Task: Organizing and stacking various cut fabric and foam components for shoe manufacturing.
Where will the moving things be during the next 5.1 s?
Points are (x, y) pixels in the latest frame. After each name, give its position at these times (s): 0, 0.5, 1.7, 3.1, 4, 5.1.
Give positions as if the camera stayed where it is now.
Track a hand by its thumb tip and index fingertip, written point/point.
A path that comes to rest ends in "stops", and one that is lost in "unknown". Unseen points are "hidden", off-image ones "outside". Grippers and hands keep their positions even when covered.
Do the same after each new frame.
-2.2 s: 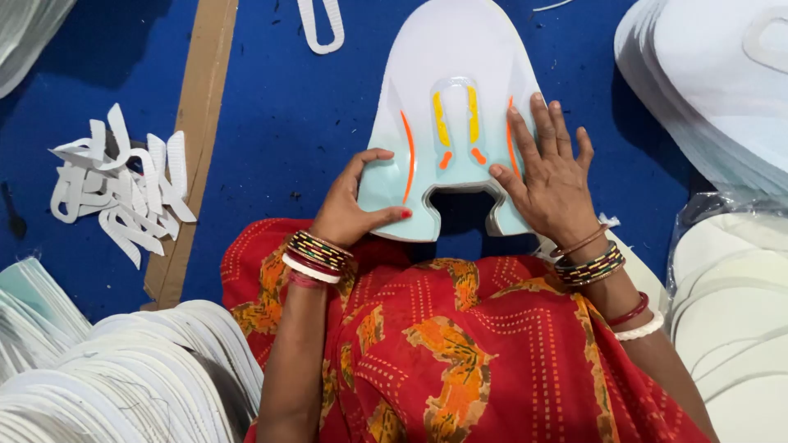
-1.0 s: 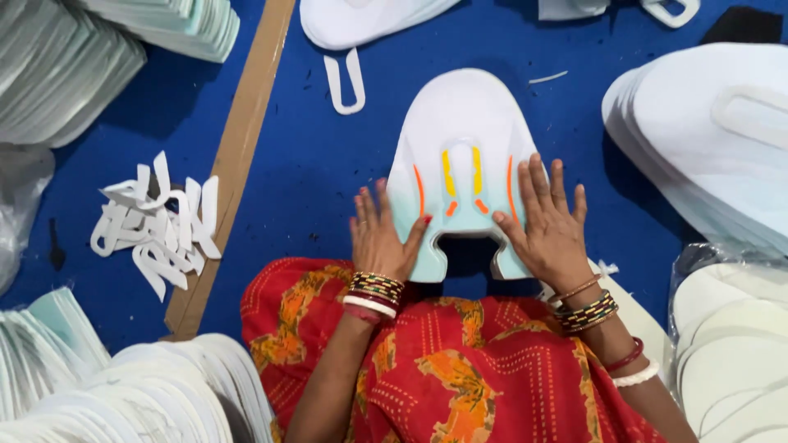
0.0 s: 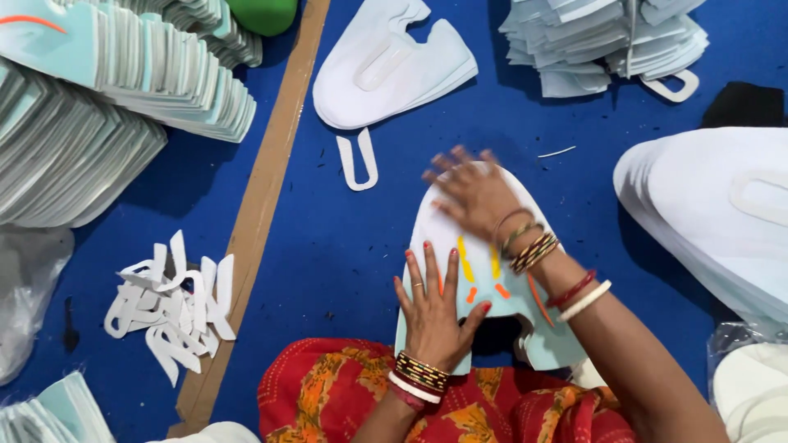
cream foam shoe cutout: outside outside outside outside (503, 282) (503, 282)
white and teal printed shoe upper: (726, 207) (726, 207) (726, 207) (726, 207) (726, 207) (737, 223)
left hand: (490, 302)/(451, 247) (499, 314)/(454, 246) (491, 315)/(454, 247) (467, 345)/(453, 271) (396, 314)/(384, 293) (626, 278)/(634, 254)
right hand: (435, 206)/(427, 174) (481, 263)/(498, 217) outside outside (628, 263)/(641, 250) (656, 224)/(660, 225)

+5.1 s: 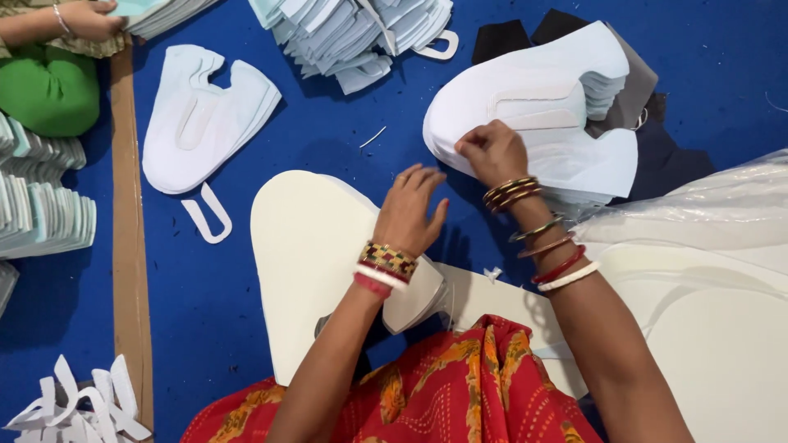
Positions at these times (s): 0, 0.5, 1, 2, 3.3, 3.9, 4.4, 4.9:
cream foam shoe cutout: (314, 252) (314, 252) (314, 252) (314, 252) (292, 273) (233, 318) (233, 318) hidden
white and teal printed shoe upper: (536, 117) (642, 66) (533, 130) (282, 278) outside (135, 376) (199, 352) (282, 255)
left hand: (446, 202)/(444, 179) (457, 202)/(458, 152) (464, 225)/(391, 122) (251, 323)/(223, 288) outside outside/(79, 373) (191, 396)/(152, 296) (228, 341)/(194, 293)
right hand: (461, 146)/(466, 145) (680, 59)/(684, 58) unknown

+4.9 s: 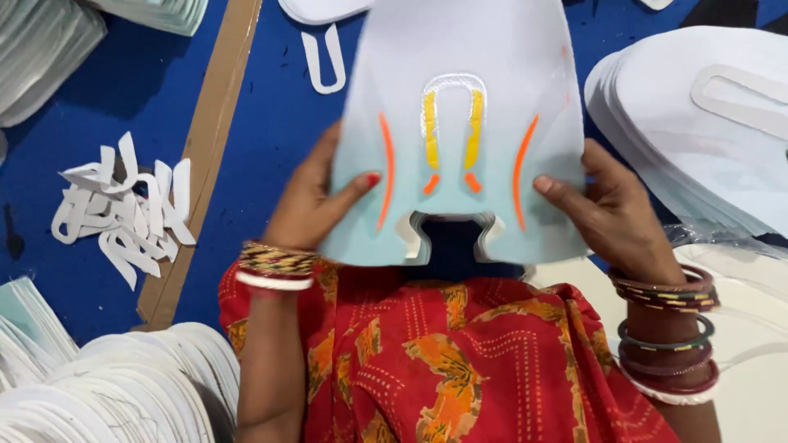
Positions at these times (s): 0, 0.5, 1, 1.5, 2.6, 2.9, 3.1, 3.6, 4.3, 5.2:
left hand: (376, 179)/(358, 118) (406, 170)/(377, 122) (406, 168)/(374, 122) (404, 172)/(370, 121) (403, 215)/(388, 113) (404, 217)/(392, 118) (407, 214)/(392, 119) (412, 199)/(398, 145) (442, 179)/(390, 128) (457, 198)/(397, 131)
right hand: (531, 193)/(534, 153) (529, 159)/(543, 146) (526, 156)/(543, 136) (517, 204)/(546, 119) (485, 176)/(512, 111) (485, 176)/(504, 120) (485, 175)/(504, 117) (479, 179)/(496, 125) (481, 179)/(497, 128) (461, 133)/(491, 73)

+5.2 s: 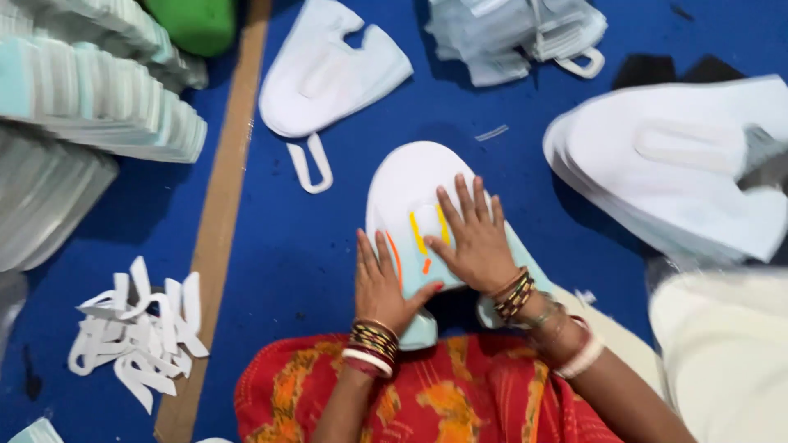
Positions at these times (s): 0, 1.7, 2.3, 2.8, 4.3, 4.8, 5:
cream foam shoe cutout: hidden (509, 216) (442, 237) (462, 237) (462, 237) hidden hidden
white and teal printed shoe upper: (677, 154) (677, 154) (677, 154) (692, 154) (542, 242) (404, 253) (407, 248)
left hand: (440, 287)/(373, 236) (366, 272)/(339, 243) (430, 309)/(363, 246) (469, 260)/(439, 206) (439, 286)/(443, 248) (359, 295)/(332, 252) (373, 301)/(349, 266)
right hand: (430, 229)/(445, 177) (649, 198)/(660, 163) (536, 204)/(545, 191) (583, 174)/(591, 171) (662, 182)/(632, 171) (487, 283)/(483, 254) (484, 255)/(499, 218)

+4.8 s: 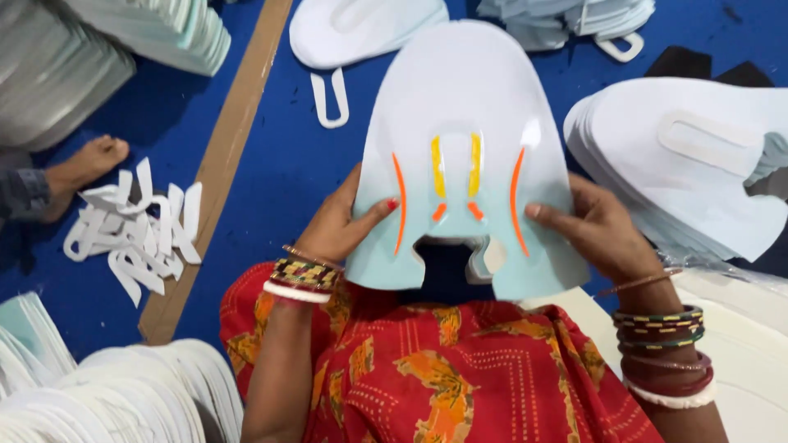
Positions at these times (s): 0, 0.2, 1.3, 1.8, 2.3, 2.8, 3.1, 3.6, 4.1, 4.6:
white and teal printed shoe upper: (459, 162) (457, 164) (443, 166) (447, 164) (448, 164) (450, 162) (452, 162) (450, 160) (455, 164) (455, 164)
left hand: (395, 202)/(373, 157) (404, 215)/(383, 178) (402, 208)/(378, 172) (405, 207)/(380, 172) (408, 208)/(381, 174) (405, 206)/(374, 160) (404, 230)/(392, 170) (391, 236)/(389, 215) (418, 210)/(408, 177) (451, 215)/(410, 158)
right hand: (527, 218)/(524, 194) (526, 194)/(549, 163) (505, 191)/(527, 160) (508, 215)/(528, 138) (511, 214)/(525, 138) (532, 200)/(579, 145) (473, 195)/(486, 145) (472, 190)/(486, 141) (465, 195)/(480, 146) (426, 212)/(420, 164)

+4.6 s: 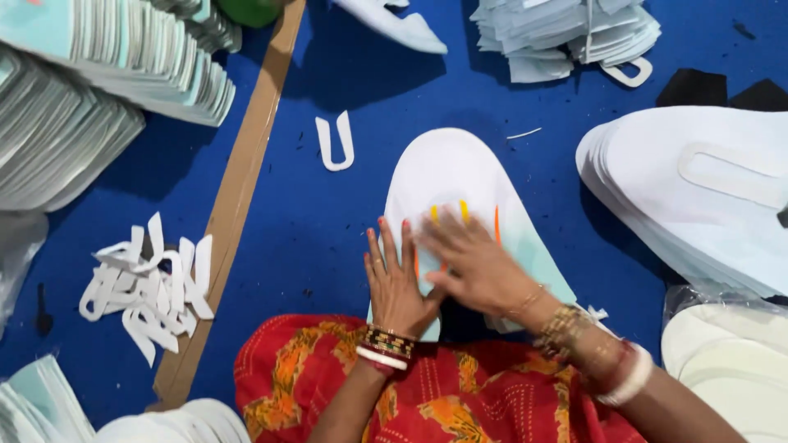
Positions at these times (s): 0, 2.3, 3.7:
cream foam shoe cutout: hidden outside (516, 259)
white and teal printed shoe upper: (708, 178) (708, 178) (740, 195)
left hand: (452, 276)/(406, 223) (513, 312)/(429, 215) (398, 271)/(378, 256)
right hand: (427, 279)/(416, 231) (734, 407)/(735, 319) (611, 217)/(631, 204)

